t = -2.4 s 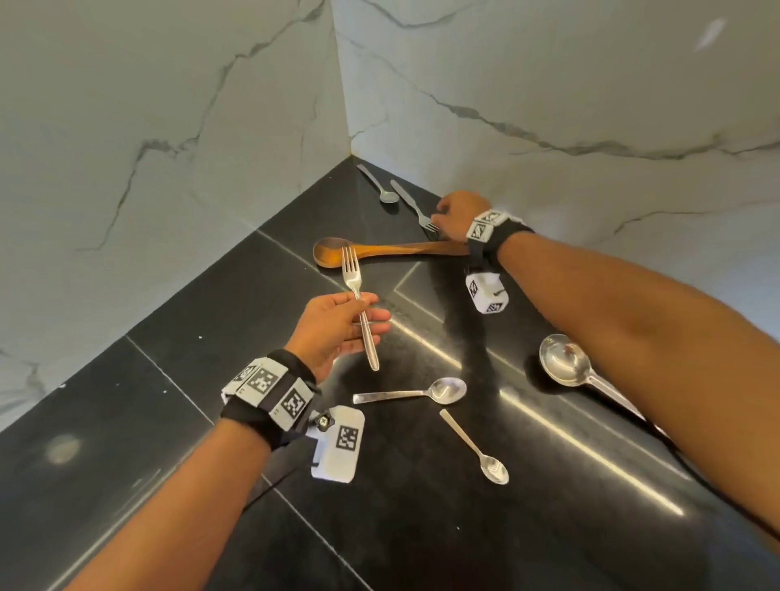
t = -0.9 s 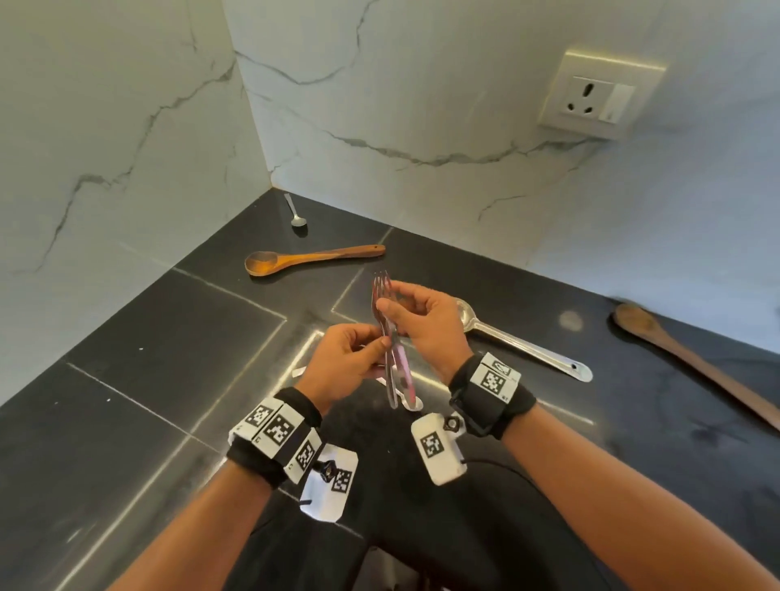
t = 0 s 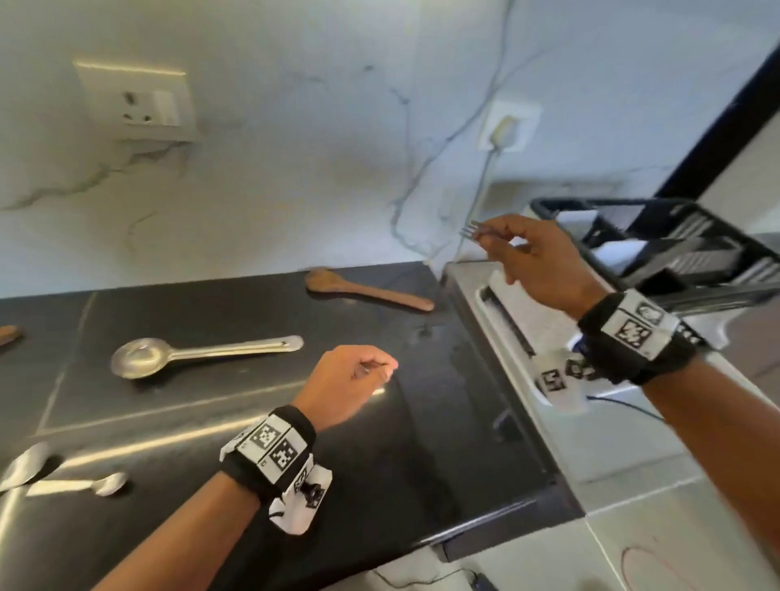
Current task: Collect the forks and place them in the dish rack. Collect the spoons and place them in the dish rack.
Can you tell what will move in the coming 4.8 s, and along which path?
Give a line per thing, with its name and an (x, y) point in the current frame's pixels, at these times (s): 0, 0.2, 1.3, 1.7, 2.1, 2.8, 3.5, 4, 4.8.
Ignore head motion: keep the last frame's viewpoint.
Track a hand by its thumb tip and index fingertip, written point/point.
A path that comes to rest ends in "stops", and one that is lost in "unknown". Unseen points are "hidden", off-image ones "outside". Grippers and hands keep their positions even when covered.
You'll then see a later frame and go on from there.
steel fork: (484, 233) (632, 226) (586, 206) hidden hidden hidden hidden hidden hidden
steel fork: (484, 233) (640, 225) (597, 203) hidden hidden hidden hidden hidden hidden
steel tablespoon: (12, 478) (12, 478) (12, 478) (12, 478) (12, 478) (12, 478) (12, 478) outside outside
steel teaspoon: (79, 486) (79, 486) (79, 486) (79, 486) (79, 486) (79, 486) (79, 486) (79, 486) (65, 519)
left hand: (390, 371)/(399, 371) (488, 341)/(499, 339) (630, 281)/(595, 235) (629, 281)/(594, 240) (630, 279)/(593, 241) (410, 370)/(388, 335) outside outside outside
right hand: (486, 237)/(481, 235) (639, 230)/(626, 218) (598, 200)/(588, 205) (570, 210)/(563, 215) (573, 208)/(559, 217) (444, 273)/(430, 273) (132, 438)/(127, 431) (108, 474)/(131, 442) (65, 486)/(55, 482)

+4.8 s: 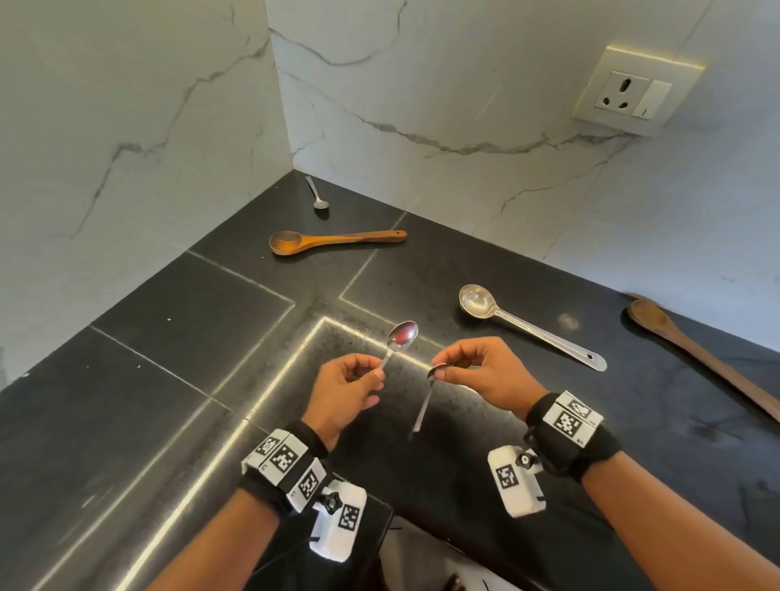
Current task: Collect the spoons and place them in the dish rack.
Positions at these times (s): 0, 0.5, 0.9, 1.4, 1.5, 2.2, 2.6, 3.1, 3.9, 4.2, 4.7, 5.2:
steel tablespoon: (389, 355) (438, 368) (451, 342) (434, 326) (432, 327) (430, 325) (429, 325) (428, 323) (503, 400) (600, 432) outside outside
steel teaspoon: (428, 396) (447, 361) (452, 338) (437, 327) (436, 328) (434, 325) (432, 325) (434, 324) (507, 398) (605, 432) outside outside
small steel spoon: (317, 194) (317, 194) (317, 194) (317, 194) (317, 194) (292, 189) (289, 190) (324, 189) (494, 404) (575, 452) outside outside
left hand: (380, 374)/(384, 368) (441, 371)/(445, 365) (416, 313)/(407, 319) (333, 201)/(316, 191) (334, 201)/(311, 189) (291, 205)/(278, 212) (292, 198)/(276, 202) (296, 173)/(295, 184) (477, 368)/(471, 352) (583, 391)/(586, 387) outside outside
right hand: (439, 375)/(433, 367) (454, 330)/(453, 322) (441, 303)/(439, 314) (418, 295)/(418, 309) (416, 296)/(417, 311) (412, 295)/(416, 312) (413, 296)/(414, 309) (411, 296)/(416, 310) (482, 355)/(470, 373) (590, 379)/(566, 404) outside outside

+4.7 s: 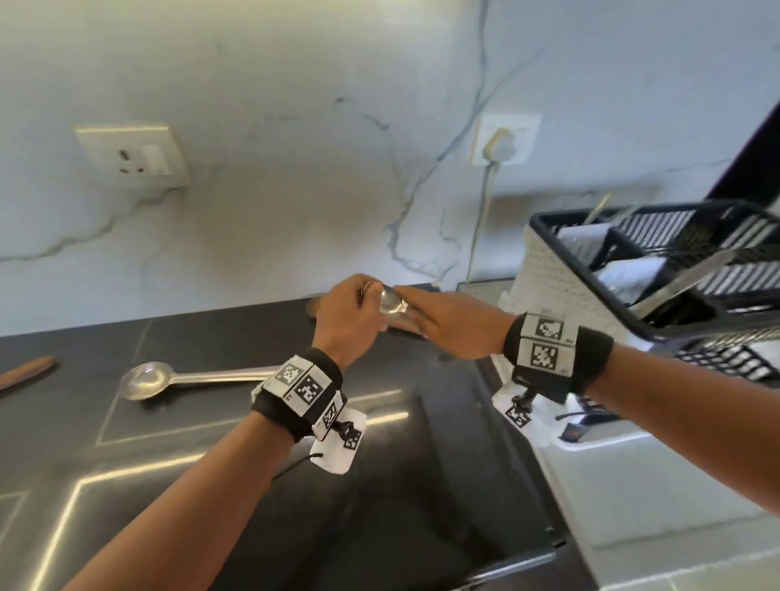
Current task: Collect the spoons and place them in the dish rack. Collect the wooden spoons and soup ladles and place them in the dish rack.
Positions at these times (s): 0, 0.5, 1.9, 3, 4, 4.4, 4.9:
steel tablespoon: (405, 311) (612, 201) hidden hidden hidden hidden hidden
steel teaspoon: (405, 311) (612, 201) hidden hidden hidden hidden hidden
small steel spoon: (400, 307) (610, 202) hidden hidden hidden hidden hidden
dark brown wooden spoon: (314, 307) (314, 307) (314, 307) (393, 372) (117, 534) (136, 504) (151, 472)
steel soup ladle: (216, 377) (216, 377) (216, 377) (216, 377) (209, 380) (133, 460) (130, 465)
left hand: (370, 289)/(378, 297) (605, 264)/(592, 242) (538, 341)/(524, 301) (292, 470)/(282, 426) (66, 540)/(81, 523) (97, 513)/(107, 500) (121, 477)/(136, 461)
right hand: (400, 321)/(380, 299) (634, 189)/(614, 189) (527, 195)/(518, 197) (396, 388)/(394, 360) (222, 392)/(219, 370) (140, 467)/(137, 466) (144, 484)/(138, 462)

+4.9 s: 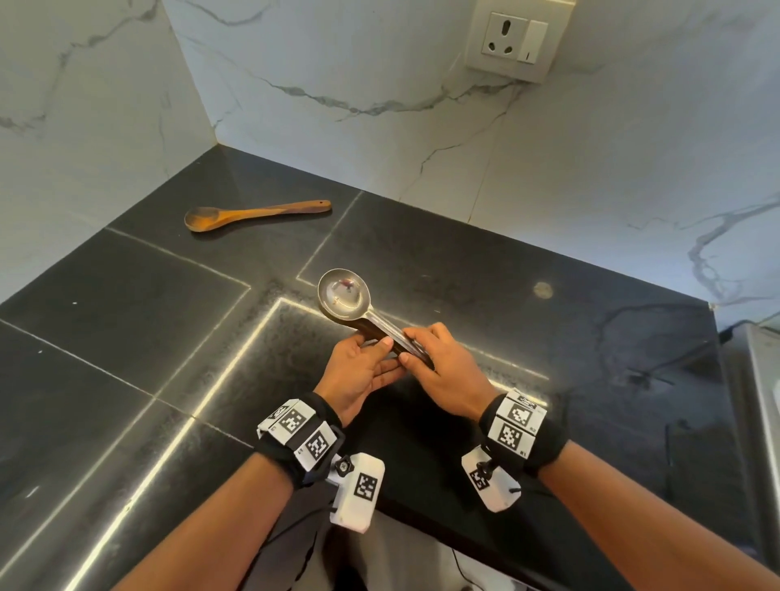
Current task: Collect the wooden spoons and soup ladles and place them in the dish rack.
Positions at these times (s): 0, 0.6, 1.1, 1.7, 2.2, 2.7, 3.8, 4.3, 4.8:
dark brown wooden spoon: (392, 342) (404, 293) (427, 294) (403, 294) (378, 328) (436, 352) (732, 426) outside outside
steel soup ladle: (392, 331) (405, 285) (431, 287) (405, 286) (379, 318) (436, 336) (735, 412) outside outside
orange-brown wooden spoon: (257, 213) (257, 213) (269, 215) (309, 344) (270, 353) (397, 392) (726, 428) outside outside
left hand: (389, 338)/(398, 331) (321, 262)/(321, 255) (290, 221)/(289, 219) (331, 347)/(336, 346) (289, 353)/(264, 326) (404, 401)/(402, 387) (748, 464)/(732, 442) outside outside
right hand: (402, 355)/(397, 332) (416, 306)/(411, 291) (437, 312)/(437, 295) (416, 309)/(414, 289) (386, 341)/(384, 323) (436, 362)/(431, 349) (755, 485)/(753, 429) outside outside

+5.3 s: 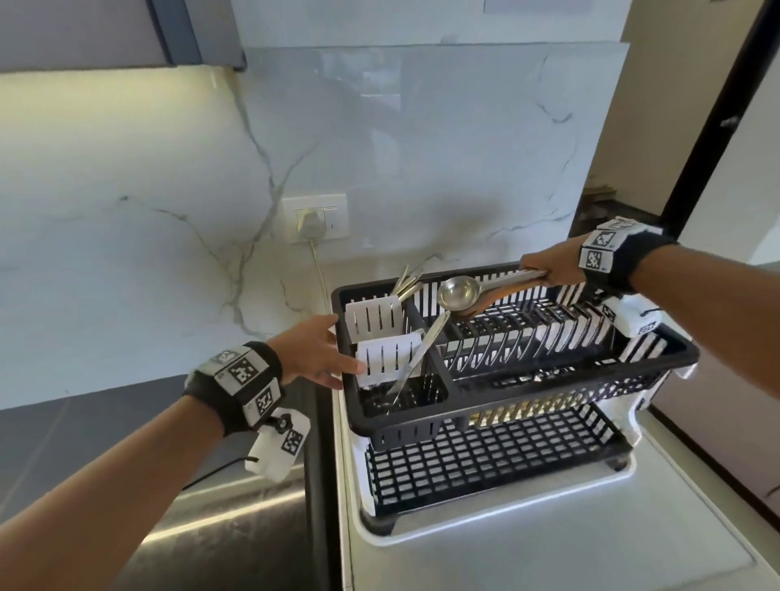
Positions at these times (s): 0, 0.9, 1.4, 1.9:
dark brown wooden spoon: (509, 291) (483, 314) (483, 312) (473, 313)
steel soup ladle: (502, 281) (466, 304) stops
orange-brown wooden spoon: (508, 295) (483, 317) (484, 316) (473, 316)
left hand: (360, 374)/(354, 331) (361, 371)/(340, 320) stops
right hand: (543, 280)/(538, 280) (496, 308)/(473, 303) (480, 307)/(480, 304) (497, 313)/(484, 321)

